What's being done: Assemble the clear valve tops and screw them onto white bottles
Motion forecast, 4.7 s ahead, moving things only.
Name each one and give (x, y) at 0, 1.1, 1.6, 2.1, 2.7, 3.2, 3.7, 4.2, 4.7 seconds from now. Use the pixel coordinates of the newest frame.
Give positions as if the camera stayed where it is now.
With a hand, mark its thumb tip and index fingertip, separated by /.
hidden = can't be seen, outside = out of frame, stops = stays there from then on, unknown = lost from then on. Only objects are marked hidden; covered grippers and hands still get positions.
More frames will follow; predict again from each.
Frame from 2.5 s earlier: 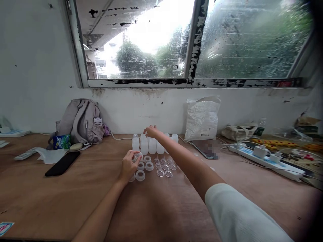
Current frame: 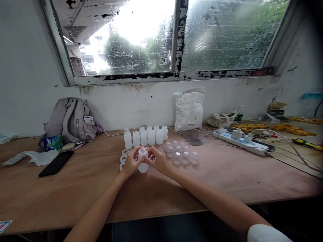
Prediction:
white plastic bottle: (143, 163) (145, 164) (143, 168) (141, 169) (142, 170) (142, 170) (142, 170) (143, 172) (144, 173)
clear valve top with screw ring: (143, 153) (147, 149) (149, 151) (150, 154) (152, 156) (152, 156) (152, 157) (153, 160) (153, 161)
left hand: (145, 156)/(143, 147) (150, 164)/(150, 155) (146, 162)/(153, 164) (144, 164)/(153, 165) (144, 164)/(153, 167) (143, 165)/(153, 168) (144, 165)/(153, 167) (147, 169)/(154, 170) (149, 169)/(155, 171)
right hand: (143, 160)/(145, 153) (151, 147)/(149, 148) (153, 150)/(147, 149) (154, 152)/(148, 150) (156, 154)/(150, 152) (157, 156)/(153, 151) (157, 156)/(152, 152) (153, 152)/(159, 158) (153, 152)/(160, 159)

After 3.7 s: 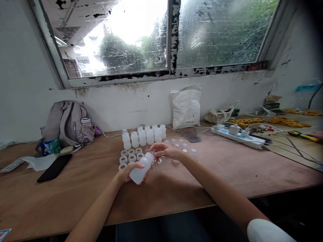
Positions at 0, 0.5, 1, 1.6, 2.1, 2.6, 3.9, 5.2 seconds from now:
white plastic bottle: (140, 171) (142, 173) (142, 173) (145, 168) (156, 169) (161, 155) (157, 154) (152, 170)
clear valve top with screw ring: (150, 157) (152, 160) (152, 161) (147, 152) (160, 153) (161, 143) (162, 147) (164, 164)
clear dome cap: hidden hidden hidden hidden hidden hidden (171, 135) (171, 164)
left hand: (143, 165)/(152, 167) (146, 169)/(154, 170) (147, 169)/(154, 170) (152, 170)/(154, 164) (161, 170)/(164, 167) (165, 163)/(163, 155) (161, 156)/(157, 150) (152, 158)/(154, 162)
right hand: (155, 156)/(150, 152) (152, 152)/(157, 157) (152, 152)/(159, 159) (150, 155)/(144, 144) (151, 149)/(147, 146) (157, 145)/(155, 142) (176, 133)/(172, 129) (168, 171)/(161, 161)

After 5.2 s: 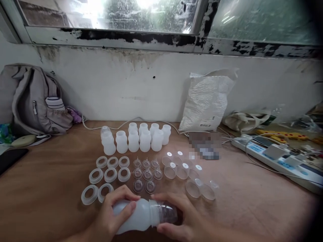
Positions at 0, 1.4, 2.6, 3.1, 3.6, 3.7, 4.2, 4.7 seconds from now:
white plastic bottle: (133, 216) (135, 218) (122, 129) stops
clear valve top with screw ring: (156, 213) (157, 206) (122, 121) stops
clear dome cap: (169, 214) (167, 204) (123, 118) stops
translucent screw ring: (105, 192) (105, 192) (105, 192) (105, 192) (105, 192) (107, 190) (147, 208) (144, 208)
clear silicone valve nipple: (150, 186) (150, 186) (150, 186) (150, 186) (150, 186) (151, 185) (147, 206) (144, 206)
left hand: (135, 201)/(139, 205) (132, 209)/(136, 204) (117, 229)/(125, 220) (118, 230)/(125, 221) (114, 208)/(121, 207) (106, 191)/(109, 182) (146, 218)/(152, 198) (145, 214)/(151, 196)

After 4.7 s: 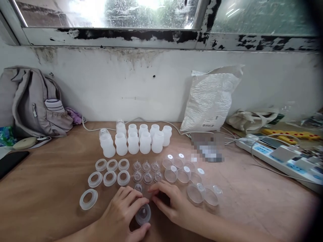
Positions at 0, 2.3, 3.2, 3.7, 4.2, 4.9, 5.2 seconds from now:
translucent screw ring: (143, 214) (141, 204) (144, 199) (143, 202) (143, 202) (143, 197) (143, 197)
clear silicone valve nipple: (143, 212) (141, 202) (144, 198) (143, 201) (143, 201) (143, 195) (143, 195)
left hand: (144, 222)/(150, 203) (142, 208)/(144, 201) (142, 199)/(145, 196) (144, 201)/(144, 203) (143, 201)/(143, 201) (141, 205)/(143, 195) (141, 204)/(145, 197)
right hand: (156, 199)/(150, 196) (143, 209)/(140, 200) (150, 205)/(143, 196) (149, 204)/(144, 198) (146, 203)/(144, 200) (150, 205)/(143, 195) (149, 204)/(144, 195)

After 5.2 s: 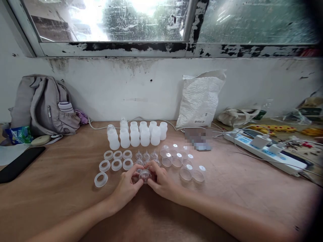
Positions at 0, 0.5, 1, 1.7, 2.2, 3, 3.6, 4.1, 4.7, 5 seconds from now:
translucent screw ring: (145, 175) (145, 178) (146, 182) (145, 181) (141, 182) (141, 170) (146, 179) (146, 180) (145, 182) (146, 177)
clear silicone valve nipple: (145, 174) (145, 177) (146, 181) (145, 180) (142, 179) (147, 170) (147, 174) (147, 176) (146, 179) (147, 175)
white plastic bottle: (125, 138) (125, 138) (125, 138) (125, 138) (125, 138) (125, 138) (125, 138) (125, 138) (125, 140) (130, 170)
left hand: (144, 177)/(147, 173) (144, 174)/(145, 174) (145, 178)/(145, 181) (143, 180)/(145, 177) (140, 181)/(145, 175) (141, 169)/(143, 173) (146, 174)/(143, 167) (131, 145)/(131, 140) (126, 136)/(124, 138) (125, 166)/(126, 168)
right hand: (150, 178)/(145, 171) (148, 174)/(146, 174) (148, 179)/(148, 178) (148, 180)/(150, 177) (147, 188)/(146, 181) (151, 163)/(155, 174) (150, 165)/(154, 175) (148, 168)/(150, 175) (145, 183)/(143, 177) (148, 175)/(147, 173)

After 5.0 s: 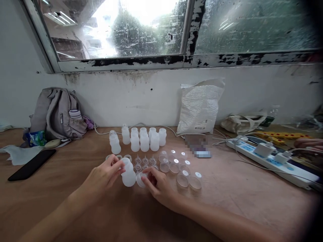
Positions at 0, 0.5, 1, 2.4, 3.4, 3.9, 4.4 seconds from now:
translucent screw ring: (141, 179) (145, 167) (147, 170) (147, 174) (149, 173) (150, 178) (150, 178)
clear silicone valve nipple: (143, 178) (149, 166) (149, 166) (150, 170) (152, 169) (154, 174) (153, 174)
white plastic bottle: (128, 173) (128, 180) (138, 191) (138, 192) (136, 193) (137, 195) (137, 195)
left hand: (122, 168)/(123, 170) (133, 186)/(130, 168) (147, 190)/(147, 186) (147, 190)/(147, 190) (142, 192)/(146, 190) (145, 197)/(147, 195) (144, 196)/(146, 195)
right hand: (143, 178)/(143, 176) (150, 165)/(148, 164) (147, 162)/(149, 166) (152, 167)/(154, 170) (155, 173)/(151, 169) (155, 176)/(157, 178) (159, 172)/(158, 176)

